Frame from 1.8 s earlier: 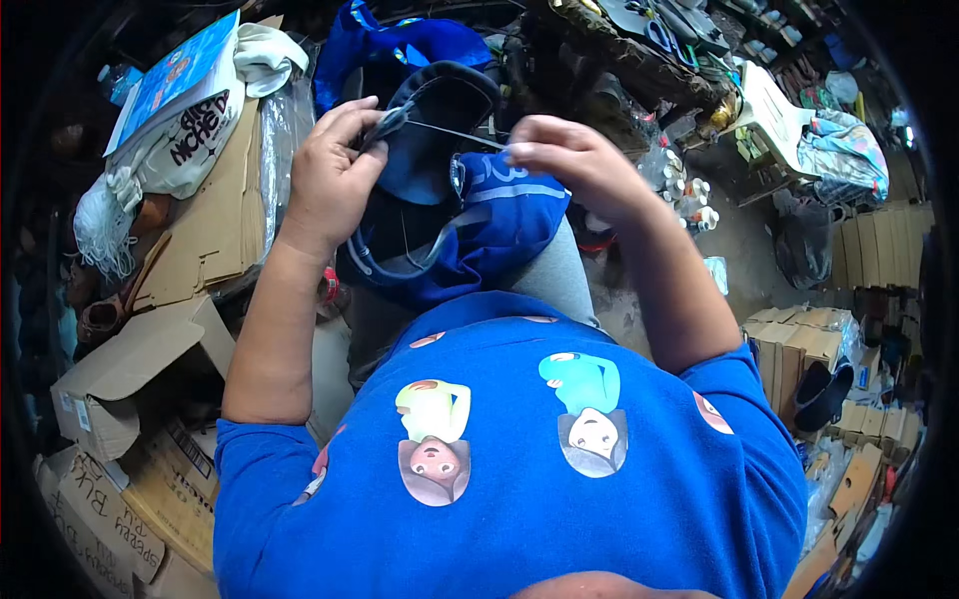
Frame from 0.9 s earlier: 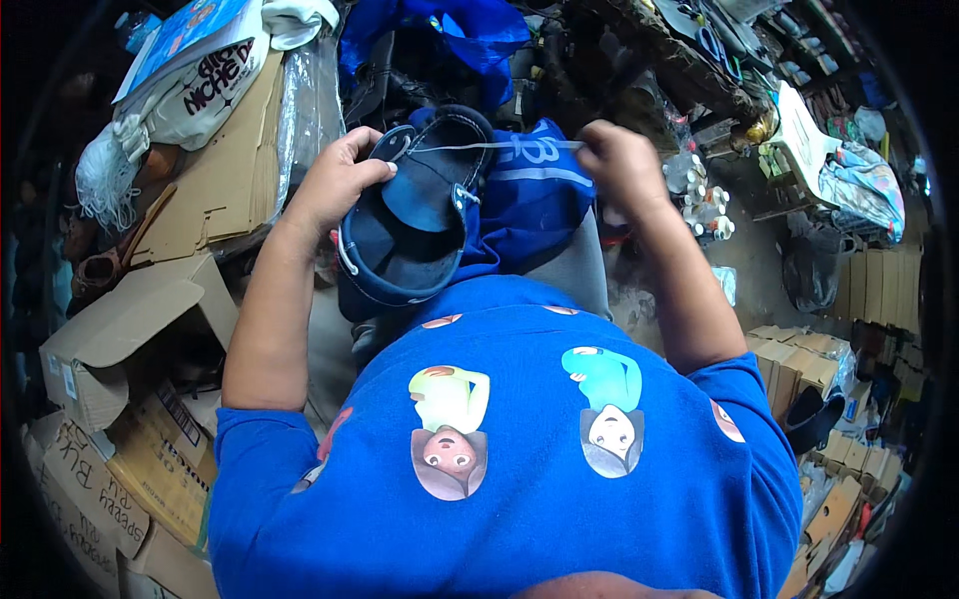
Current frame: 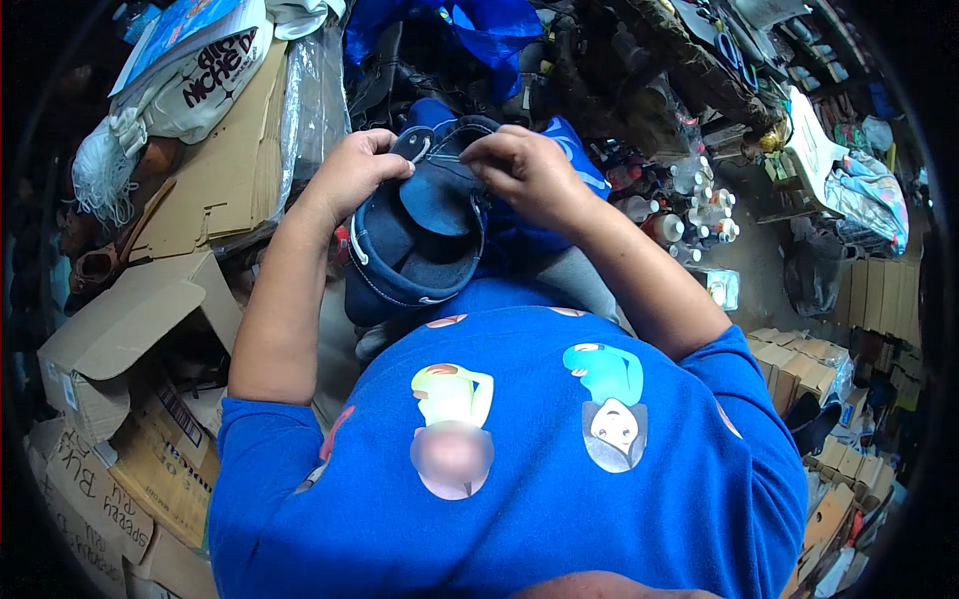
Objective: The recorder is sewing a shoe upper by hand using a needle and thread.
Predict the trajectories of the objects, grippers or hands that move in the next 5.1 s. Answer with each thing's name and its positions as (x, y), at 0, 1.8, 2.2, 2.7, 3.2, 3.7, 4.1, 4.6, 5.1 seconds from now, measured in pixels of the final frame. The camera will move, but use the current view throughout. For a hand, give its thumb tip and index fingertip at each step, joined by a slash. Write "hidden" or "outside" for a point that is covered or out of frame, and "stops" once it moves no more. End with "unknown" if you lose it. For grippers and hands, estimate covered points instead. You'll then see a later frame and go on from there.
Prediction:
blue leather shoe upper: (423, 211) (431, 218) (440, 224) (444, 218) (431, 216) (434, 213) (433, 215) (446, 221) (445, 211)
sewing needle with white thread: (454, 156) (440, 157) (460, 168) (471, 158) (470, 145) (472, 150) (470, 151) (463, 151) (561, 172)
left hand: (408, 169)/(413, 164) (426, 175)/(419, 141) (443, 174)/(443, 159) (440, 168)/(443, 161) (434, 168)/(442, 158) (443, 164)/(442, 160) (441, 166)/(442, 160) (446, 171)/(433, 154) (436, 167)/(432, 157)
right hand: (477, 166)/(469, 157) (467, 184)/(441, 167) (498, 184)/(467, 177) (498, 174)/(474, 168) (503, 165)/(490, 141) (495, 166)/(483, 153) (491, 164)/(481, 154) (486, 176)/(478, 165) (597, 168)/(589, 145)

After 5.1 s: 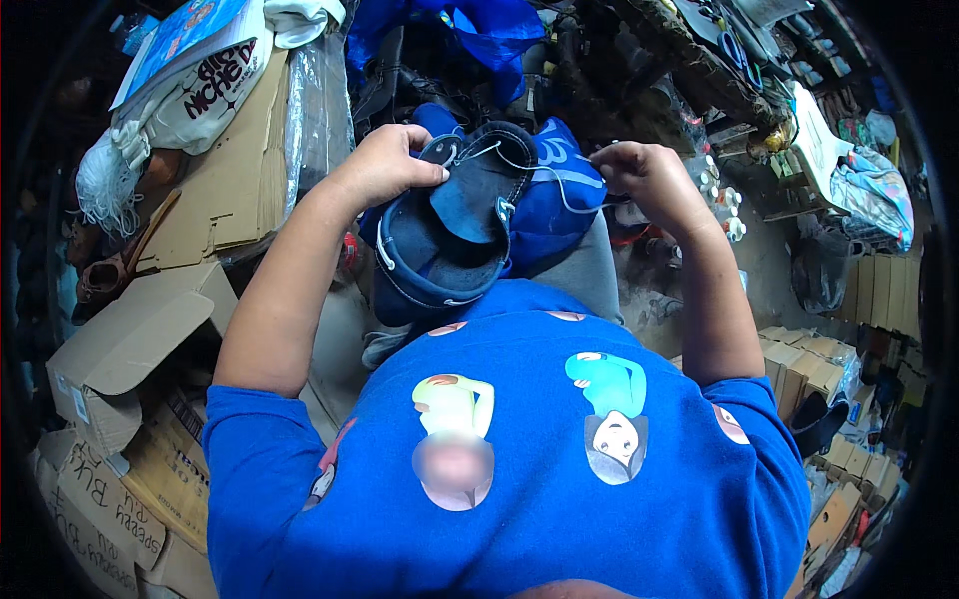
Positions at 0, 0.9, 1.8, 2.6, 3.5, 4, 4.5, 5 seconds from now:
blue leather shoe upper: (451, 219) (448, 223) (452, 225) (488, 213) (516, 217) (541, 203) (522, 211) (523, 219)
sewing needle with white thread: (566, 177) (469, 164) (466, 164) (520, 149) (564, 145) (588, 154) (585, 158) (581, 163)
left hand: (441, 175)/(437, 164) (446, 174)/(441, 163) (459, 182)/(450, 150) (487, 157)/(493, 144) (537, 159)/(529, 146) (561, 145)/(554, 147) (557, 153)/(555, 154) (557, 160)/(552, 156)
right hand: (602, 172)/(594, 150) (495, 172)/(480, 163) (493, 187)/(463, 179) (552, 176)/(524, 166) (584, 173)/(564, 166) (592, 183)/(588, 177) (593, 178)/(588, 169) (590, 183)/(587, 178)

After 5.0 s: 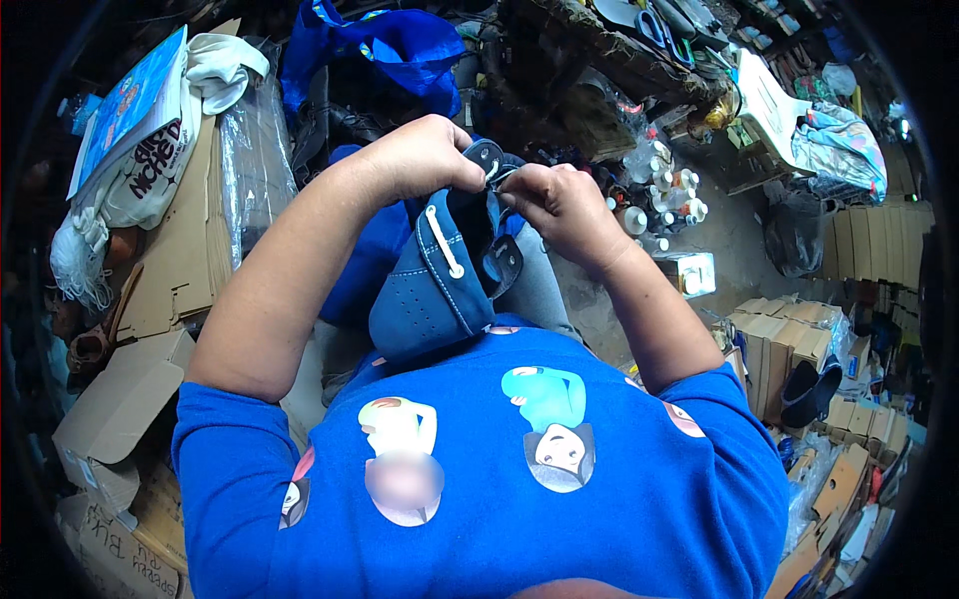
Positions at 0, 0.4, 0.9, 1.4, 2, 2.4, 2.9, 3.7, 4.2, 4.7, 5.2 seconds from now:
blue leather shoe upper: (448, 252) (443, 256) (463, 254) (461, 253) (476, 240) (499, 199) (512, 197) (492, 205) (458, 253) (472, 253) (477, 253)
sewing needle with white thread: (501, 184) (495, 197) (518, 188) (520, 178) (539, 162) (544, 178) (547, 181) (523, 173) (497, 188) (515, 201) (518, 199)
left hand: (472, 187)/(471, 182) (467, 201)/(476, 193) (470, 190)/(474, 192) (475, 191)/(479, 192) (493, 190)/(481, 173) (477, 199)/(487, 183) (491, 217)/(504, 196) (475, 184)/(482, 163) (475, 196)/(481, 195) (485, 201)/(493, 198) (485, 204)/(492, 199)
right hand: (512, 203)/(510, 198) (518, 214)/(494, 207) (533, 213)/(513, 209) (526, 211)/(516, 206) (523, 177)/(517, 176) (524, 193)/(516, 179) (540, 209)/(534, 196) (513, 186)/(508, 171) (521, 212)/(503, 190) (545, 220)/(520, 207) (544, 217)/(521, 209)

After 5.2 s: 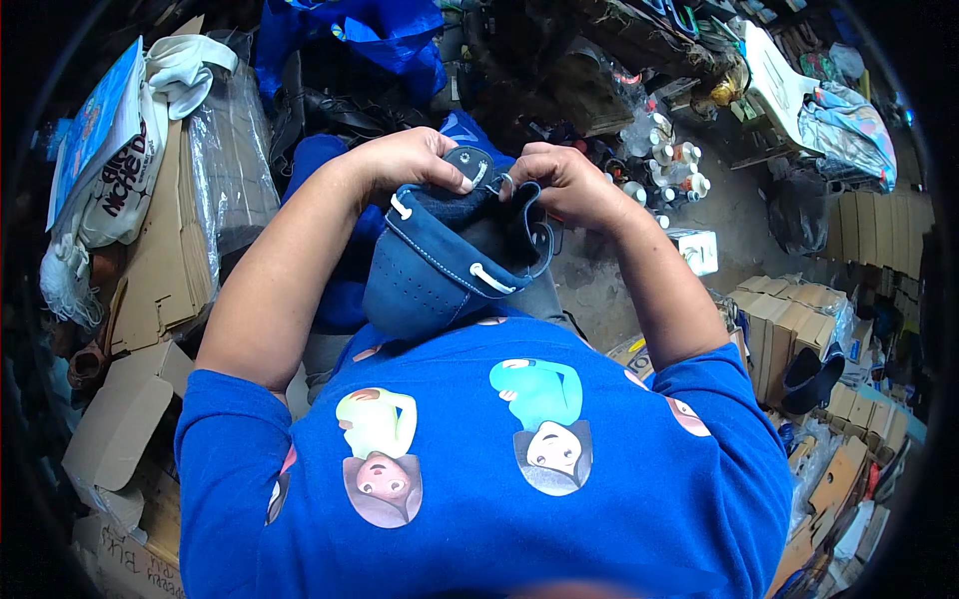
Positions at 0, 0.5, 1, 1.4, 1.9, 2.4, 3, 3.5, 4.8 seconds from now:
blue leather shoe upper: (458, 244) (459, 255) (457, 256) (497, 166) (502, 174) (490, 175) (487, 172) (489, 165) (448, 198)
sewing needle with white thread: (502, 183) (512, 175) (523, 167) (533, 160) (536, 168) (530, 157) (526, 157) (531, 153) (488, 177)
left hand: (466, 190)/(474, 184) (474, 184)/(470, 177) (459, 183)/(460, 175) (469, 177)/(488, 153) (468, 194)/(497, 167) (464, 189)/(487, 162) (466, 182)/(485, 158) (467, 177)/(486, 153) (476, 178)/(463, 151)
right hand: (531, 201)/(505, 194) (509, 201)/(487, 187) (496, 188)/(497, 179) (511, 173)/(504, 168) (519, 182)/(507, 165) (513, 177)/(503, 164) (510, 177)/(501, 168) (514, 166)/(509, 156) (510, 200)/(505, 196)

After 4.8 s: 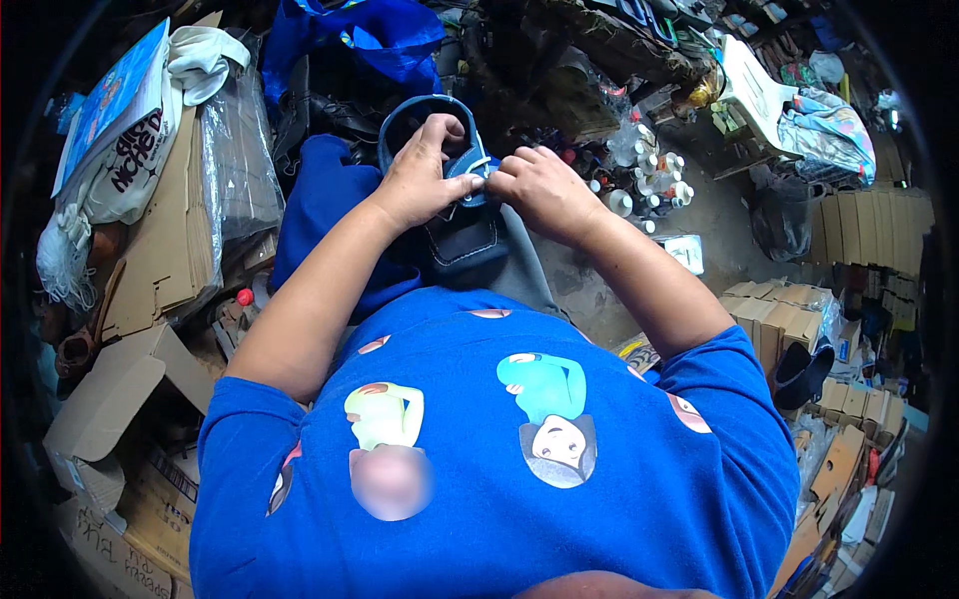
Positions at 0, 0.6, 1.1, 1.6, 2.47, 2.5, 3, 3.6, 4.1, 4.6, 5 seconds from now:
blue leather shoe upper: (450, 192) (453, 195) (456, 199) (454, 203) (439, 192) (442, 192) (440, 198) (426, 186) (399, 164) (409, 167) (425, 166)
sewing needle with white thread: (487, 174) (506, 190) (516, 203) (501, 208) (588, 138) (585, 144) (613, 216) (588, 197) (503, 100) (493, 206) (513, 182)
left hand: (476, 173)/(465, 148) (466, 191)/(479, 187) (479, 202)/(482, 194) (483, 206)/(485, 196) (456, 187)/(463, 170) (457, 192)/(467, 169) (450, 211)/(460, 196) (443, 168)/(431, 167) (420, 135)/(417, 145) (439, 147)/(434, 144) (445, 180)/(451, 162)
right hand: (507, 195)/(503, 192) (529, 203)/(519, 202) (541, 219)/(525, 217) (524, 217)/(515, 214) (634, 132)/(614, 124) (626, 120)/(603, 110) (642, 223)/(653, 229) (619, 196)/(615, 181) (506, 76)/(486, 78) (503, 220)/(508, 215) (535, 215)/(530, 192)

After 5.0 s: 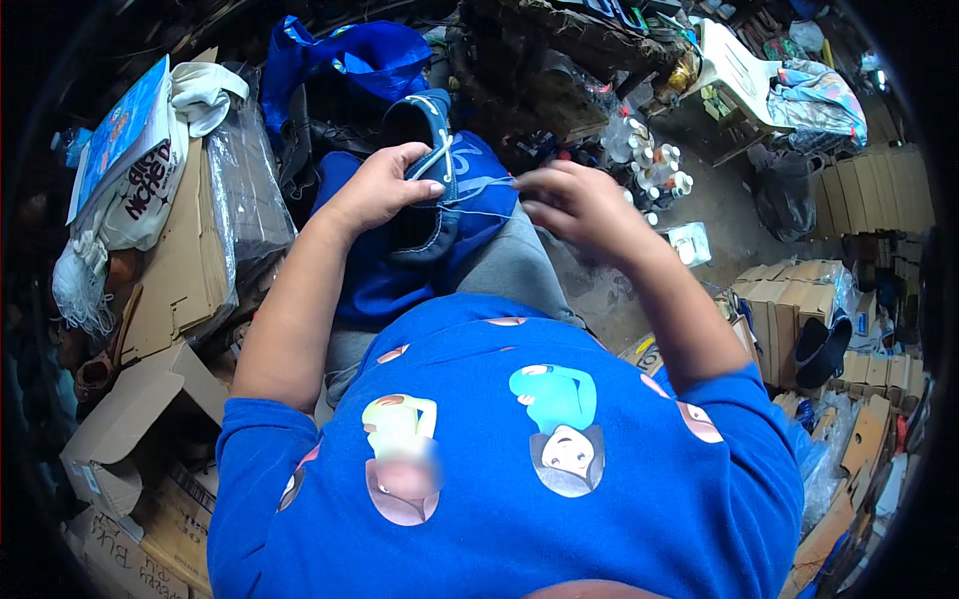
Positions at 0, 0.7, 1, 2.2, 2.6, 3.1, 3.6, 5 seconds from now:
blue leather shoe upper: (421, 177) (429, 185) (425, 189) (434, 195) (445, 187) stops
sewing needle with white thread: (505, 183) (604, 147) (647, 154) (485, 186) (497, 178) (497, 174) (491, 181) (492, 196)
left hand: (441, 188)/(446, 171) (426, 197)/(410, 157) (429, 203)/(411, 183) (431, 189)/(463, 172) (453, 182)/(475, 164) (455, 184)/(473, 166) (452, 182)/(466, 167) (449, 189)/(469, 173)
right hand: (530, 212)/(523, 190) (672, 113)/(669, 107) (721, 109)/(724, 100) (496, 192)/(486, 185) (502, 182)/(489, 178) (500, 176)/(488, 173) (506, 185)/(492, 180) (501, 203)/(490, 195)

